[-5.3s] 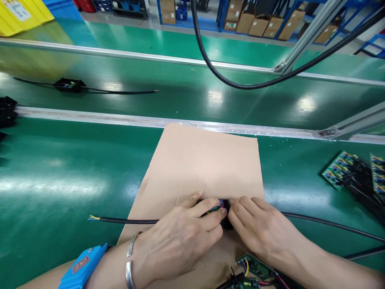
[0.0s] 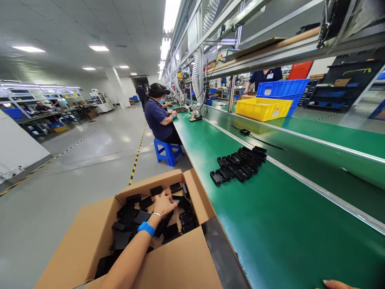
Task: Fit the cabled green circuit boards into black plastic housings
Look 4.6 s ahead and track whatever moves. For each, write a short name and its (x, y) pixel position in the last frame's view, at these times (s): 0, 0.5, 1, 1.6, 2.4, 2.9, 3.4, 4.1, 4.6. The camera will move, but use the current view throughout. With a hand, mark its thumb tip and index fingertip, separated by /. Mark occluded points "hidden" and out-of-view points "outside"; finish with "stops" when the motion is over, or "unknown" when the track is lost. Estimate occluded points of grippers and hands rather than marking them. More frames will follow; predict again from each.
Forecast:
black plastic housing: hidden hidden (194, 200) outside hidden hidden hidden hidden hidden
left hand: (174, 203)/(172, 198) (174, 209)/(173, 205) (202, 197)/(201, 198) unknown

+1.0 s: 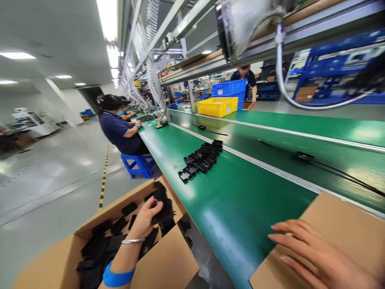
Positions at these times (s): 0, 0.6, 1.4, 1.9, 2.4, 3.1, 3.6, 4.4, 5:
black plastic housing: (161, 205) outside outside outside outside outside outside outside outside
left hand: (167, 199)/(169, 200) outside outside outside outside outside outside outside outside
right hand: (286, 260)/(270, 243) outside outside unknown

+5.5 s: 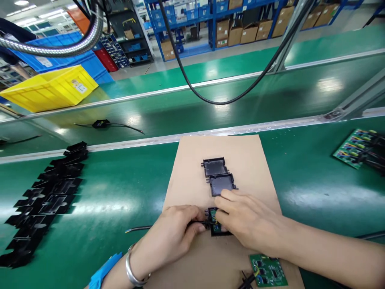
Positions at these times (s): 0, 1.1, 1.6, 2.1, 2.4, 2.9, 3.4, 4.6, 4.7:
black plastic housing: (220, 222) (221, 219) (224, 220) (227, 219) (228, 218) (224, 224) (233, 218) (232, 214) (231, 215)
cabled green circuit board: (218, 221) (222, 217) (224, 220) (228, 219) (231, 217) (226, 225) (235, 218) (230, 208) (230, 210)
left hand: (199, 224)/(205, 224) (202, 222)/(207, 225) (206, 227)/(215, 214) (211, 225)/(218, 217) (212, 228)/(214, 201) (208, 218)/(214, 220) (220, 235)/(228, 228) (230, 237)/(237, 216) (226, 237)/(238, 215)
right hand: (224, 219)/(228, 226) (230, 221)/(222, 222) (227, 217)/(227, 218) (227, 216)/(229, 220) (229, 217)/(228, 217) (210, 203)/(208, 209) (263, 232)/(272, 232) (256, 218)/(255, 225) (254, 217)/(256, 225)

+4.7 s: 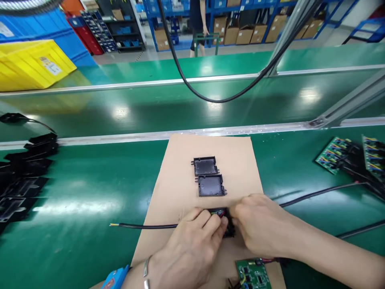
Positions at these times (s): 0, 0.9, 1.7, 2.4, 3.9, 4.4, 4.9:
black plastic housing: (220, 222) (222, 221) (211, 226) (224, 224) (193, 105) stops
black plastic housing: (211, 185) (211, 185) (211, 185) (211, 185) (219, 222) (219, 221) (215, 226)
black plastic housing: (205, 166) (205, 166) (205, 166) (205, 166) (208, 192) stops
cabled green circuit board: (219, 217) (222, 222) (211, 225) (225, 220) (194, 104) stops
cabled green circuit board: (253, 275) (253, 275) (253, 275) (253, 275) (249, 269) (231, 243) (216, 222)
left hand: (213, 244)/(226, 220) (199, 229)/(211, 202) (191, 224)/(197, 223) (215, 245)/(230, 224) (230, 254)/(226, 199) (227, 247)/(228, 254) (197, 238)/(203, 224)
right hand: (242, 222)/(244, 230) (243, 215)/(238, 224) (210, 247)/(203, 219) (245, 219)/(231, 214) (271, 277)/(265, 277) (238, 247)/(221, 229) (226, 223)/(216, 215)

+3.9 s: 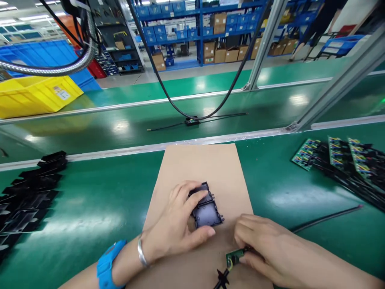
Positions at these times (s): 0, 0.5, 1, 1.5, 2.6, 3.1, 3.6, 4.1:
cabled green circuit board: (236, 258) (220, 236) (207, 219) (205, 218) (205, 220) (201, 214) (204, 219) (202, 221)
left hand: (215, 239)/(212, 196) (213, 234)/(214, 240) (190, 232)/(195, 220) (195, 236)/(199, 209) (189, 224)/(195, 227) (186, 232)/(193, 232) (188, 224)/(193, 223) (186, 224)/(193, 224)
right hand: (253, 260)/(246, 259) (222, 233)/(208, 219) (215, 218)/(207, 212) (213, 212)/(213, 217) (214, 216)/(211, 221) (208, 225)/(207, 229) (208, 227)/(207, 230) (204, 227)/(204, 223)

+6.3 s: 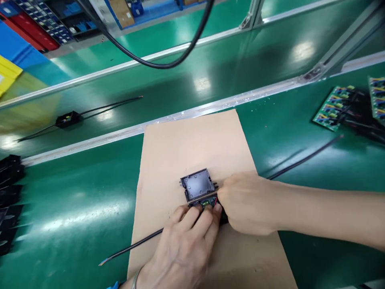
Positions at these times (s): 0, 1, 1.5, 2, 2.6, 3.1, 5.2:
black plastic housing: (209, 212) (211, 216) (208, 218) (204, 222) (210, 220) (215, 217) (167, 62)
black plastic housing: (198, 185) (198, 185) (198, 185) (198, 185) (198, 185) (198, 185) (199, 193)
cabled green circuit board: (209, 206) (211, 214) (209, 216) (205, 220) (209, 215) (214, 210) (167, 59)
left hand: (203, 235)/(222, 209) (208, 234)/(216, 220) (206, 237)/(215, 225) (207, 241)/(217, 227) (210, 237)/(223, 217) (207, 235)/(221, 210) (193, 204)/(196, 178)

